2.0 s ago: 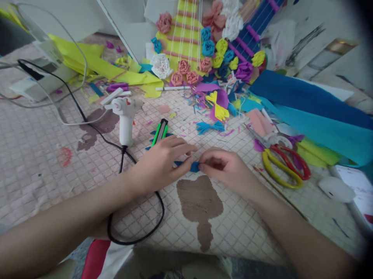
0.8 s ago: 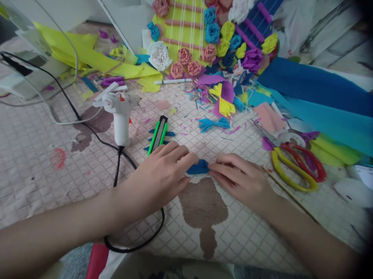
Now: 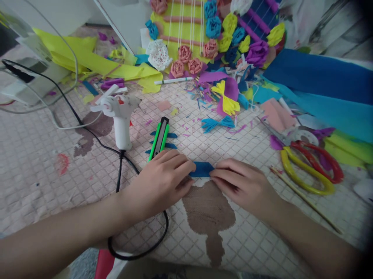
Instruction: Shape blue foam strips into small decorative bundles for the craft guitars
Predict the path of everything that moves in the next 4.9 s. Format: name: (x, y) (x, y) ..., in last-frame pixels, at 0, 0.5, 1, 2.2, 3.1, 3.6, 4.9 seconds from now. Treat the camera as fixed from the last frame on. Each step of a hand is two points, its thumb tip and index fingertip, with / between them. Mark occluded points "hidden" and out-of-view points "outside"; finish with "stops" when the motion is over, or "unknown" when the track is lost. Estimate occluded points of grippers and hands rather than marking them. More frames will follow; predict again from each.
left hand: (192, 177)/(193, 175) (192, 177)/(190, 179) (195, 176)/(191, 178) (194, 175)/(189, 179) (193, 171)/(187, 176) (192, 170)/(186, 175) (187, 170)/(185, 178)
right hand: (216, 178)/(210, 179) (218, 176)/(211, 179) (215, 174)/(212, 178) (217, 174)/(215, 178) (217, 174)/(217, 179) (218, 175)/(211, 176) (223, 185)/(213, 185)

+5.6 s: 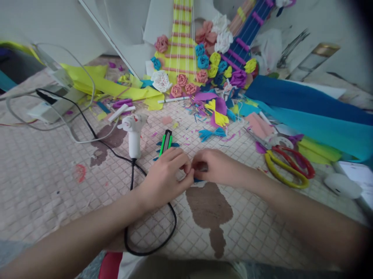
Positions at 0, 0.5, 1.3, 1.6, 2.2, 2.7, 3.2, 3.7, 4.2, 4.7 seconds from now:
blue folded foam strip: (198, 175) (202, 183) (200, 167) (203, 166) (208, 168) (209, 170) (208, 173) (208, 174) (208, 177) (208, 179)
left hand: (189, 169)/(187, 176) (189, 164)/(185, 170) (198, 165)/(197, 164) (199, 170)/(195, 177) (199, 177)/(201, 169) (199, 178)/(201, 178) (202, 175)/(197, 180) (200, 177)/(197, 181) (201, 181)/(197, 186) (200, 183)/(196, 188)
right hand: (194, 173)/(196, 174) (197, 182)/(196, 182) (204, 158)/(205, 162) (215, 157)/(211, 156) (223, 166)/(214, 171) (220, 170)/(217, 172) (217, 174)/(216, 179) (218, 174)/(219, 180) (219, 178)/(218, 183) (218, 181)/(218, 185)

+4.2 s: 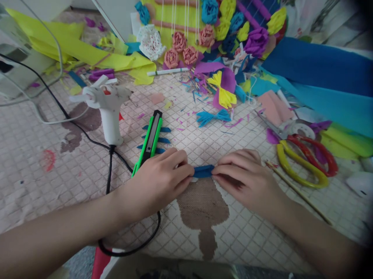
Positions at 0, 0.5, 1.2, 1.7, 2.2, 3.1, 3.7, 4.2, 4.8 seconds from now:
left hand: (193, 176)/(188, 180) (192, 178)/(187, 183) (190, 173)/(186, 178) (187, 172)/(186, 175) (186, 173)/(187, 176) (190, 172)/(199, 173) (192, 172)/(194, 175) stops
right hand: (216, 172)/(215, 178) (215, 175)/(214, 181) (214, 174)/(215, 180) (216, 173)/(219, 176) (207, 183)/(199, 185) (215, 179)/(211, 181) (213, 174)/(212, 177) (212, 173)/(208, 174) (212, 169)/(207, 168)

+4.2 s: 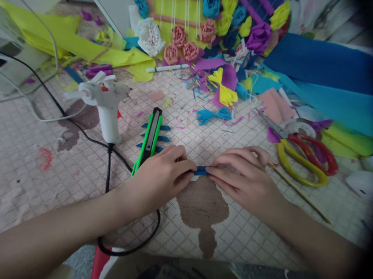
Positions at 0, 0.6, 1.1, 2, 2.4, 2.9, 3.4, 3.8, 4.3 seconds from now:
blue folded foam strip: (200, 170) (202, 168) (199, 171) (206, 173) (201, 171) (158, 109) (155, 107) (155, 109) (173, 113)
blue folded foam strip: (150, 147) (150, 147) (150, 147) (150, 147) (150, 147) (150, 147) (155, 154) (153, 152) (177, 146)
left hand: (192, 172)/(194, 175) (193, 173)/(193, 174) (191, 172)/(194, 171) (199, 175)/(201, 175) (193, 175)/(196, 176) (140, 126)/(146, 129) (137, 125)/(143, 128) (137, 125)/(142, 131) (158, 123)/(161, 131)
right hand: (212, 172)/(208, 173) (212, 168)/(207, 167) (212, 172)/(213, 174) (207, 174)/(206, 177) (212, 173)/(210, 176) (165, 158)/(167, 156) (162, 156)/(163, 154) (166, 152)/(164, 154) (203, 146)/(199, 145)

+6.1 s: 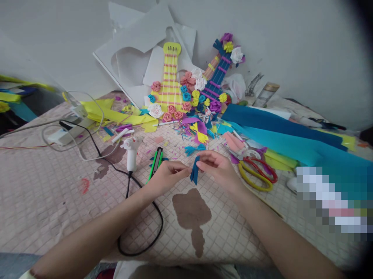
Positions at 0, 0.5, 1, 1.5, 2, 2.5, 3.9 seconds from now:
left hand: (192, 171)/(192, 179) (195, 168)/(199, 176) (194, 168)/(194, 174) (193, 169)/(193, 174) (192, 170)/(192, 174) (193, 170)/(195, 175) (191, 173)/(188, 162)

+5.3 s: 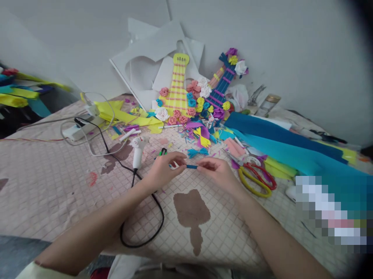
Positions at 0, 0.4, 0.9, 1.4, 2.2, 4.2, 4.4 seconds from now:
blue folded foam strip: (192, 167) (184, 168) (167, 168) (166, 168) (162, 171) stops
blue folded foam strip: (192, 167) (184, 168) (167, 168) (166, 168) (162, 171) stops
green and black utility knife: (162, 156) (159, 167) (154, 163) (159, 164) (156, 171) (160, 170) (160, 170)
left hand: (186, 166)/(187, 160) (163, 169)/(156, 168) (155, 171)/(148, 173) (159, 172)/(153, 173) (151, 182)/(145, 190) unknown
right hand: (198, 168)/(196, 166) (192, 171)/(191, 169) (175, 172)/(173, 170) (164, 166)/(164, 169) unknown

